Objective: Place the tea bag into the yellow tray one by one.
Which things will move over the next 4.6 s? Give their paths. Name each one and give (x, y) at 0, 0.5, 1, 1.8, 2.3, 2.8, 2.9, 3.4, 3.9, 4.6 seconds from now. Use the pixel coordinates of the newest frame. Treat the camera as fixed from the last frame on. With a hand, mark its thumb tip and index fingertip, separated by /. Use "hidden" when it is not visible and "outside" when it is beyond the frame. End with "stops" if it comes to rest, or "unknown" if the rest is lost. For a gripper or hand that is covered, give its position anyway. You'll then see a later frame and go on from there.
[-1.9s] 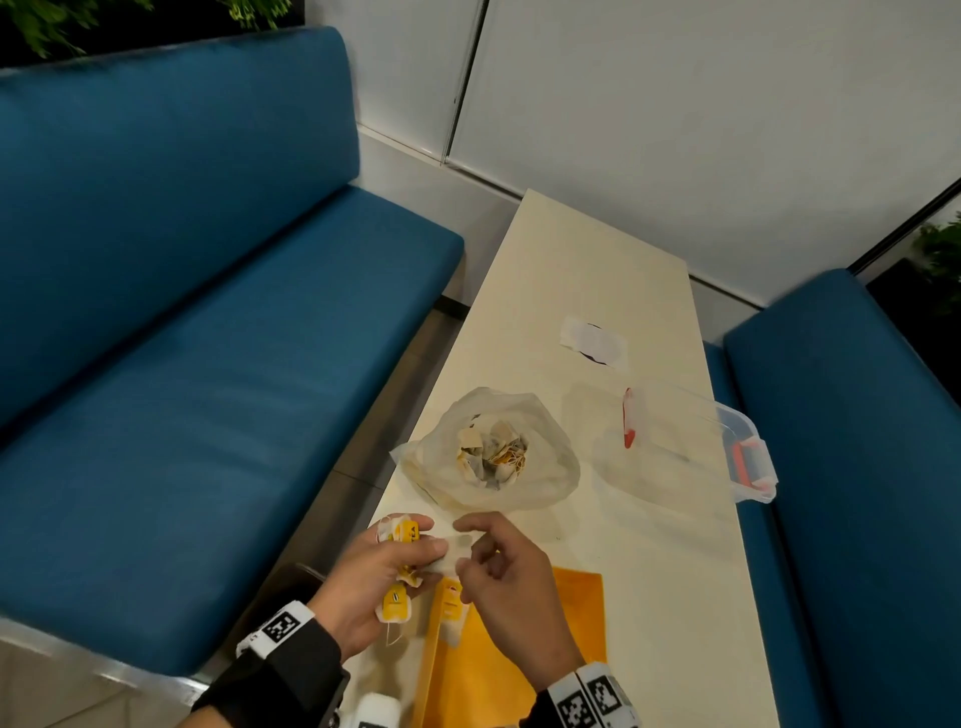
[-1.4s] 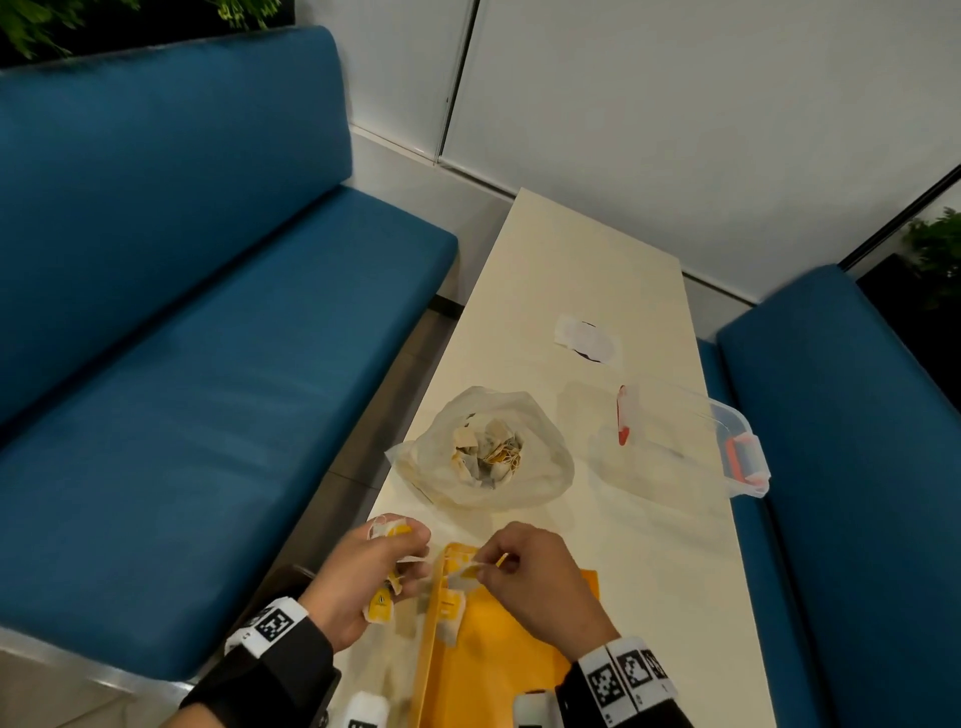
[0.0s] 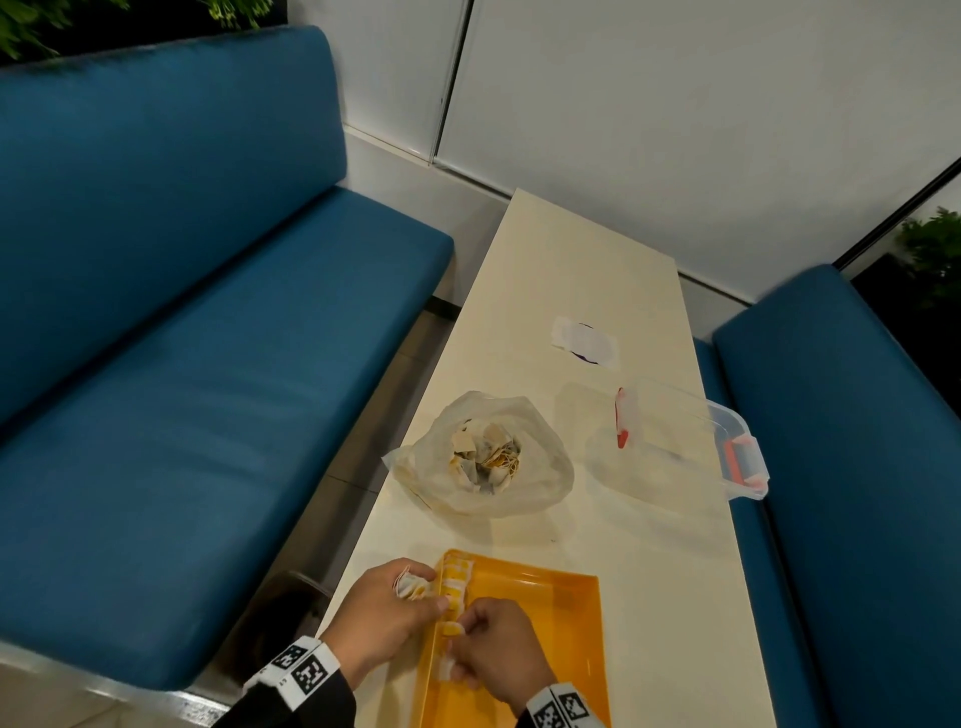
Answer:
small bunch of yellow-tagged tea bags: (411, 585) (411, 587) (386, 580) (390, 601) (392, 575) (378, 581) (375, 589) (395, 594) (398, 600) (402, 601)
yellow-tagged tea bag: hidden hidden hidden (422, 560) (445, 554) (463, 551) (462, 570) (458, 666) (446, 669) hidden
left hand: (445, 599)/(439, 577) (447, 603)/(439, 581) (402, 516)/(422, 530) (433, 536)/(440, 544) (438, 566)/(433, 530) (427, 544)/(421, 532) (421, 543)/(415, 541) (447, 594)/(429, 601) (442, 623)/(424, 618) (442, 624)/(423, 623)
right hand: (449, 651)/(455, 643) (452, 635)/(455, 625) (418, 599)/(412, 586) (448, 555)/(442, 555) (445, 556)/(457, 529) (465, 552)/(471, 549) (472, 568)/(481, 565) (463, 651)/(468, 647) (448, 658)/(450, 650) (446, 654)/(436, 654)

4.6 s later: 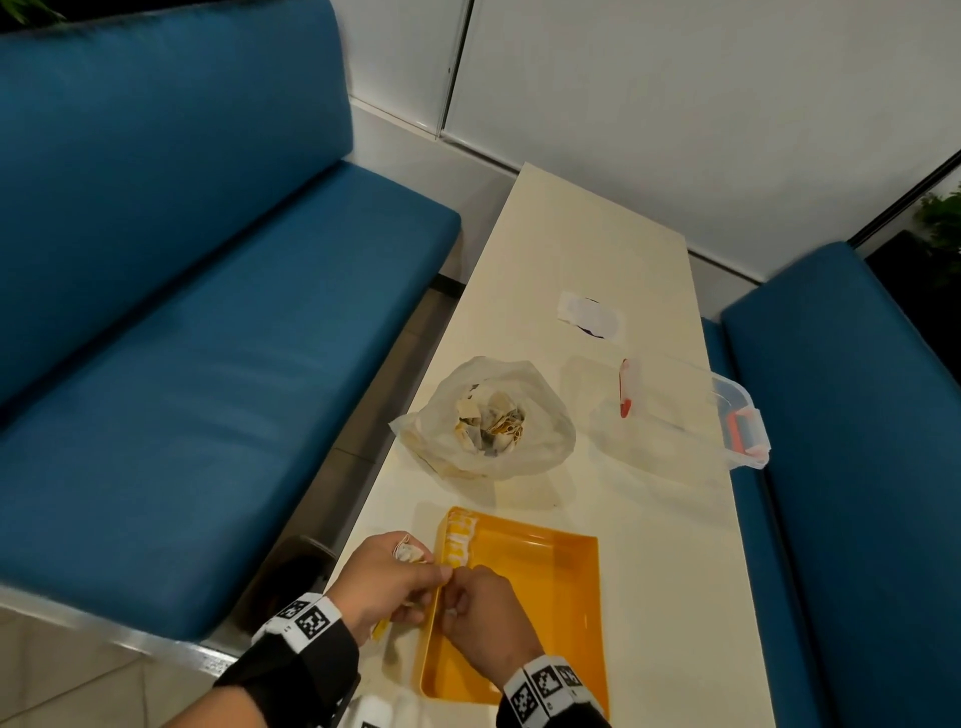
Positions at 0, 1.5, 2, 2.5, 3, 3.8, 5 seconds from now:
small bunch of yellow-tagged tea bags: (408, 555) (397, 515) (428, 527) (409, 543) (415, 575) (410, 562) (436, 566)
yellow-tagged tea bag: hidden (476, 554) (469, 528) (469, 590) (448, 622) stops
left hand: (446, 577)/(428, 576) (414, 491)/(430, 482) (477, 538)/(470, 533) (446, 541)/(438, 543) (450, 583)/(443, 549) (437, 511)/(450, 543) (460, 531)/(475, 530)
right hand: (451, 606)/(441, 605) (495, 535)/(468, 535) (480, 529)/(474, 506) (475, 595)/(478, 592) (452, 633)/(456, 623) (461, 587)/(472, 580) (470, 527)/(477, 525)

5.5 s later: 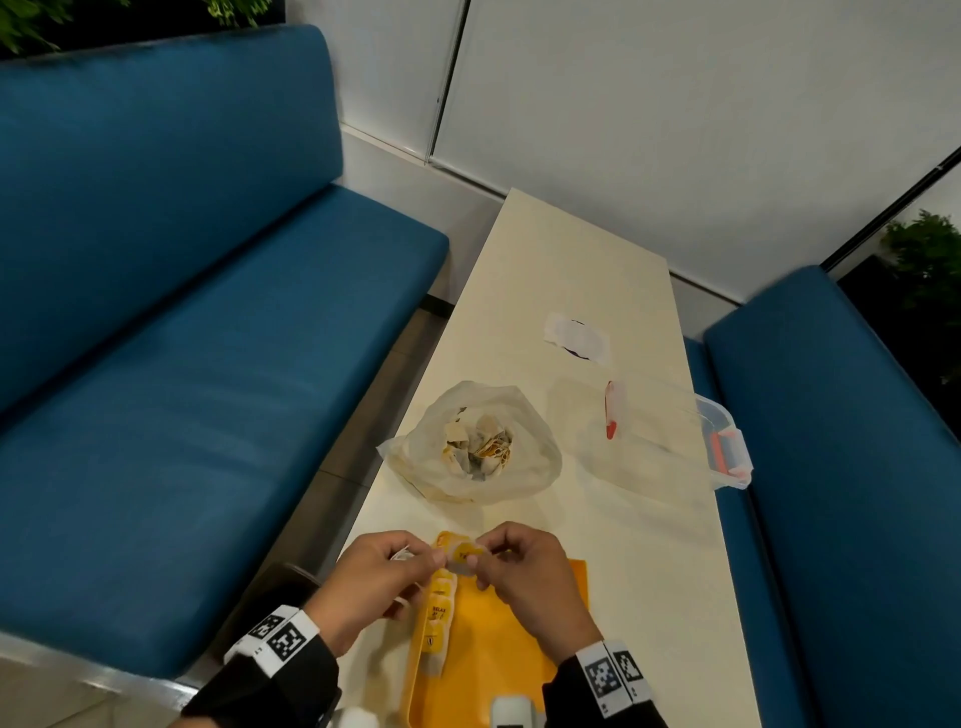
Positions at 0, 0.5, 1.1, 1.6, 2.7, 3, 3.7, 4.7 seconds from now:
yellow-tagged tea bag: (463, 557) (457, 635) (445, 640) hidden (440, 635) (440, 635) (440, 635) hidden
yellow-tagged tea bag: hidden hidden hidden hidden hidden (431, 541) (458, 545) hidden
left hand: (444, 556)/(437, 568) (442, 590)/(429, 575) (449, 577)/(443, 549) (447, 576)/(441, 548) (414, 519)/(440, 539) (411, 513)/(432, 523) (447, 544)/(442, 531) (443, 600)/(435, 565)
right hand: (469, 557)/(476, 561) (464, 634)/(472, 623) (453, 642)/(450, 628) (449, 632)/(450, 619) (422, 564)/(407, 560) (437, 545)/(443, 542) (467, 555)/(471, 556) (454, 642)/(453, 630)

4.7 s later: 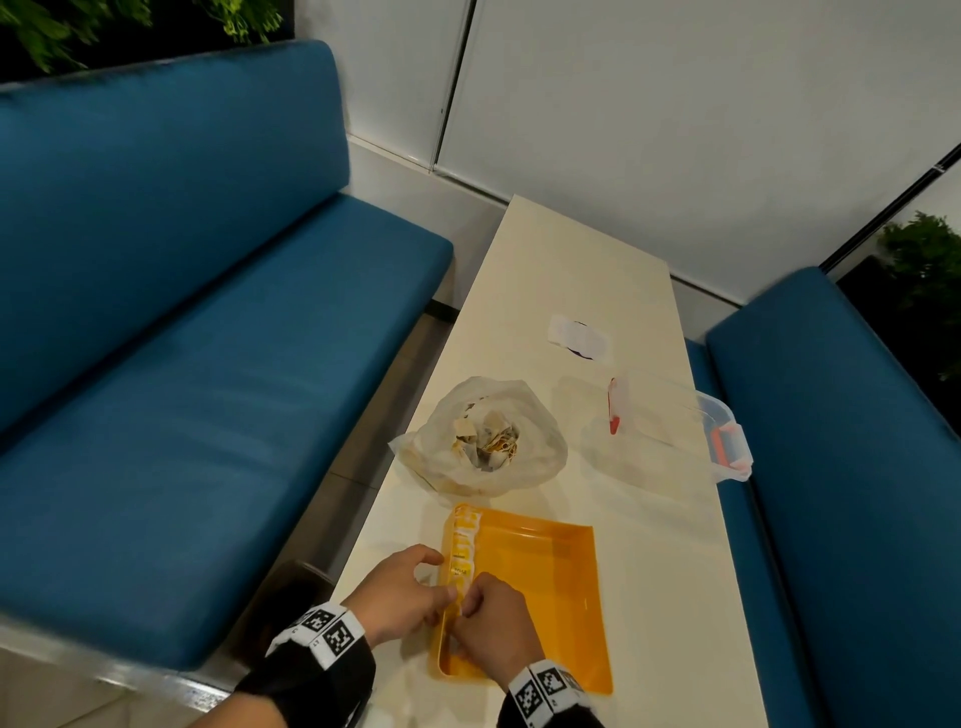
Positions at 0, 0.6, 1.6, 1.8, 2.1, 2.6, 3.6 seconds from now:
yellow-tagged tea bag: hidden (410, 593) (460, 542) (467, 541) (480, 571) (472, 632) (452, 641)
left hand: (455, 584)/(447, 553) (413, 500)/(455, 552) (466, 552)/(471, 556) (472, 549)/(475, 551) (465, 578)/(448, 546) (451, 619)/(449, 560) (473, 583)/(459, 570)
right hand: (466, 625)/(465, 613) (424, 600)/(406, 570) (462, 546)/(467, 540) (463, 550)/(470, 544) (485, 568)/(489, 566) (476, 636)/(483, 626) (486, 568)/(506, 563)

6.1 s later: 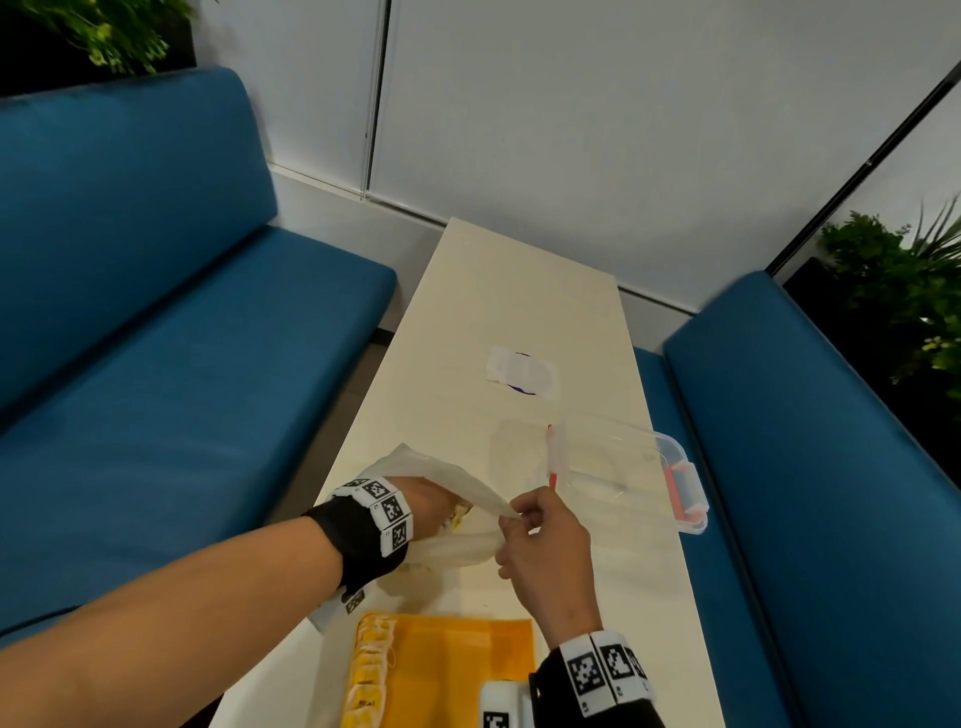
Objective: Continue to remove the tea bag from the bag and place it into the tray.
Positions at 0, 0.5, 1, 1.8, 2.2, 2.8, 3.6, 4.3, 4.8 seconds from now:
translucent plastic bag: (447, 513) (440, 511) (448, 520) (426, 515) stops
large bunch of yellow-tagged tea bags: (455, 515) (448, 514) (392, 516) (301, 648) (312, 659) (298, 654) (313, 655) (335, 681) (333, 685)
yellow-tagged tea bag: hidden hidden hidden hidden (341, 616) (403, 689) outside outside outside
left hand: (445, 506)/(455, 513) (438, 508)/(465, 504) (409, 505)/(415, 461) (327, 636)/(351, 579) (318, 658)/(345, 601) (304, 648)/(325, 593) (319, 650)/(336, 594) (339, 675)/(355, 614) (331, 672)/(356, 620)
right hand: (510, 515)/(508, 511) (505, 511)/(503, 511) (504, 519)/(518, 513) (313, 629)/(297, 608) (366, 591)/(352, 599) (420, 676)/(404, 655) outside outside outside/(402, 603)

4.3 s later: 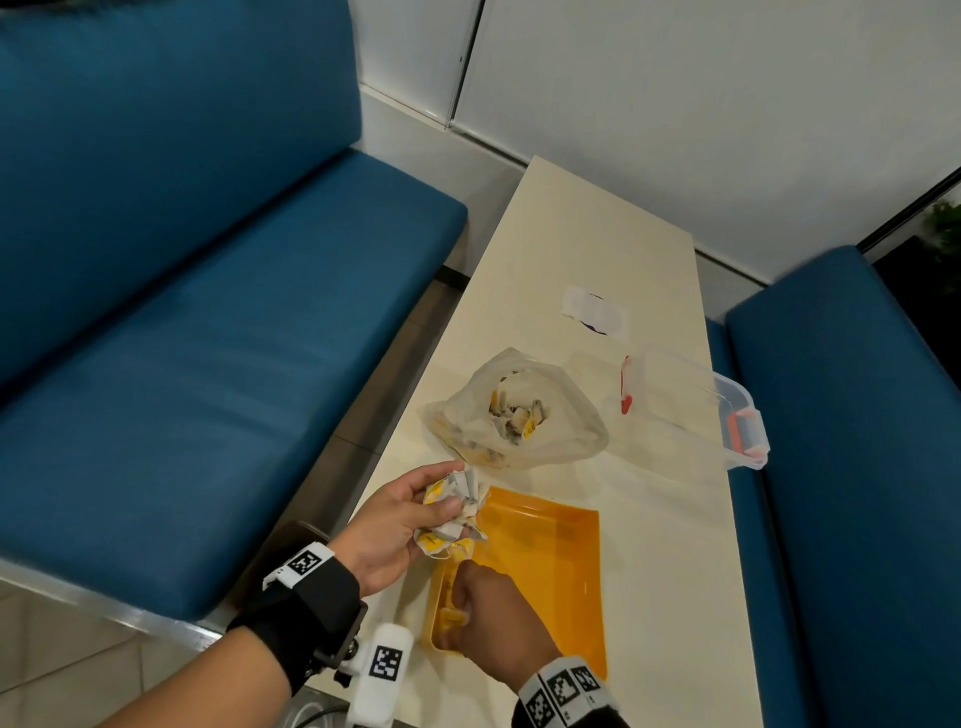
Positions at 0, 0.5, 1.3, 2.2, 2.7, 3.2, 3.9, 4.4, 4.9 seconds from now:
large bunch of yellow-tagged tea bags: (452, 513) (453, 514) (444, 515) (413, 505) (401, 508) (406, 518) (406, 534) (408, 502) (442, 510)
yellow-tagged tea bag: hidden hidden hidden (492, 509) (504, 522) (490, 499) (483, 500) (476, 498) hidden
left hand: (459, 507)/(465, 471) (455, 503)/(468, 474) (453, 461)/(479, 488) (420, 458)/(437, 482) (408, 462)/(422, 484) (414, 475)/(425, 498) (419, 489)/(428, 518) (418, 454)/(429, 477) (453, 463)/(471, 486)
right hand: (437, 640)/(456, 602) (465, 567)/(507, 466) (462, 520)/(465, 489) (510, 509)/(512, 507) (519, 511)/(510, 509) (498, 492)/(498, 493) (490, 486)/(489, 484) (483, 498)/(481, 484) (466, 500)/(465, 485)

